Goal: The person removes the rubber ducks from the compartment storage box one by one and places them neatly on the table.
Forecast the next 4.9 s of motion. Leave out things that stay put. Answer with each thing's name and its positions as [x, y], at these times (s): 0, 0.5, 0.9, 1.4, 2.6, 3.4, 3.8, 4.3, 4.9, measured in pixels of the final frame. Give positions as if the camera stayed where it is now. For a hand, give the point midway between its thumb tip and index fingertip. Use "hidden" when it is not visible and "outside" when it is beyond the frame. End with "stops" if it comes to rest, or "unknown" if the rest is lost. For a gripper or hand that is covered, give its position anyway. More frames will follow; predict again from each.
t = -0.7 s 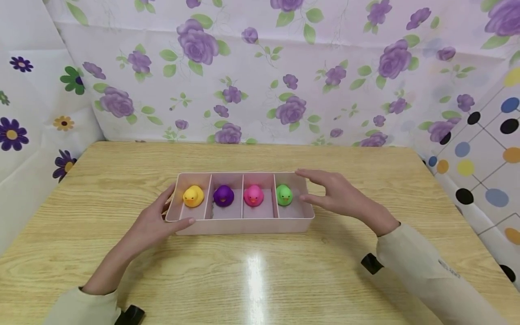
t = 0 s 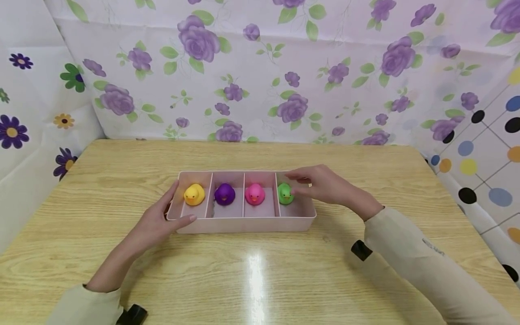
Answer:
green rubber duck: [285, 193] [285, 193] [285, 194] [285, 196] [286, 194] [288, 190] [288, 187] [292, 185] [300, 182]
right hand: [285, 184] [278, 189] [277, 195] [278, 199] [278, 193] [285, 185] [286, 183] [289, 181] [296, 179]

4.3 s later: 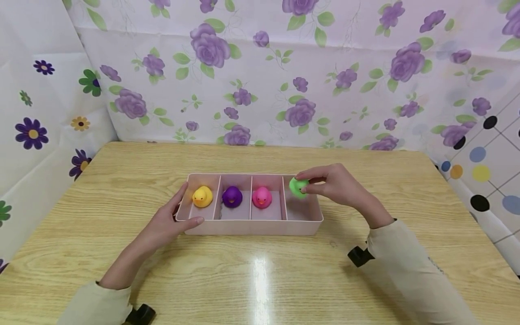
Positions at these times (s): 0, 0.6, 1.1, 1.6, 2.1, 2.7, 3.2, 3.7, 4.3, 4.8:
green rubber duck: [299, 188] [307, 186] [314, 184] [322, 182] [327, 184] [325, 192] stops
right hand: [296, 185] [303, 182] [309, 179] [318, 175] [322, 179] [320, 186] [319, 187] [319, 181] [318, 177] [305, 177]

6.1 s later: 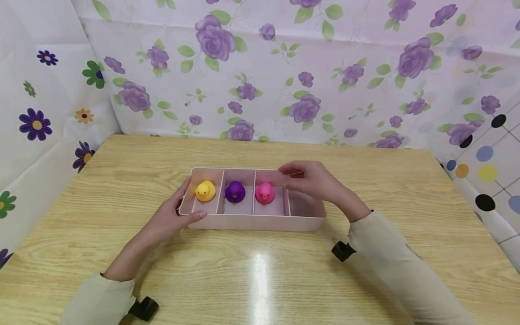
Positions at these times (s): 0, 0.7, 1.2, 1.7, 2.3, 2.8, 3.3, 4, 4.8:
pink rubber duck: [265, 192] [265, 192] [264, 193] [264, 194] [264, 197] [265, 200] [269, 192] [276, 183] [293, 178]
right hand: [279, 177] [262, 185] [258, 190] [258, 194] [258, 195] [258, 195] [264, 187] [273, 179] [291, 175]

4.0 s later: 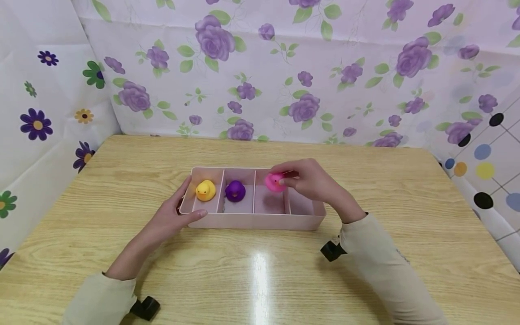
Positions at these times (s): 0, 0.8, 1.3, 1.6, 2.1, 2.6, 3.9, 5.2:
pink rubber duck: [275, 182] [293, 177] [301, 179] [306, 180] [316, 178] [322, 178] [344, 178] [347, 189]
right hand: [273, 178] [290, 173] [298, 175] [303, 176] [313, 175] [319, 176] [340, 173] [344, 185]

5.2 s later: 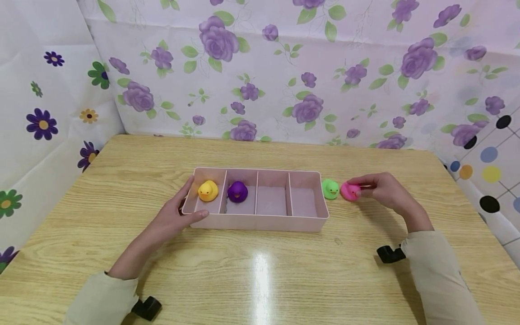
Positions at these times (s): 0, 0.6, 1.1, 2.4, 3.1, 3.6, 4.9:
right hand: [347, 187] [347, 184] [345, 174] [304, 175] [278, 177] [259, 176] [228, 187]

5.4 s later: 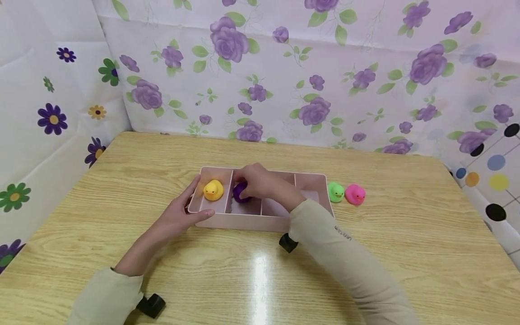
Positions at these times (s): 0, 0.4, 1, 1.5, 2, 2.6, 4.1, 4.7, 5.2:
purple rubber duck: [241, 192] [240, 192] [240, 193] [241, 193] [242, 190] [247, 187] [271, 188] [287, 189] [298, 187]
right hand: [234, 191] [235, 192] [233, 193] [234, 191] [236, 187] [242, 184] [268, 185] [284, 185] [295, 183]

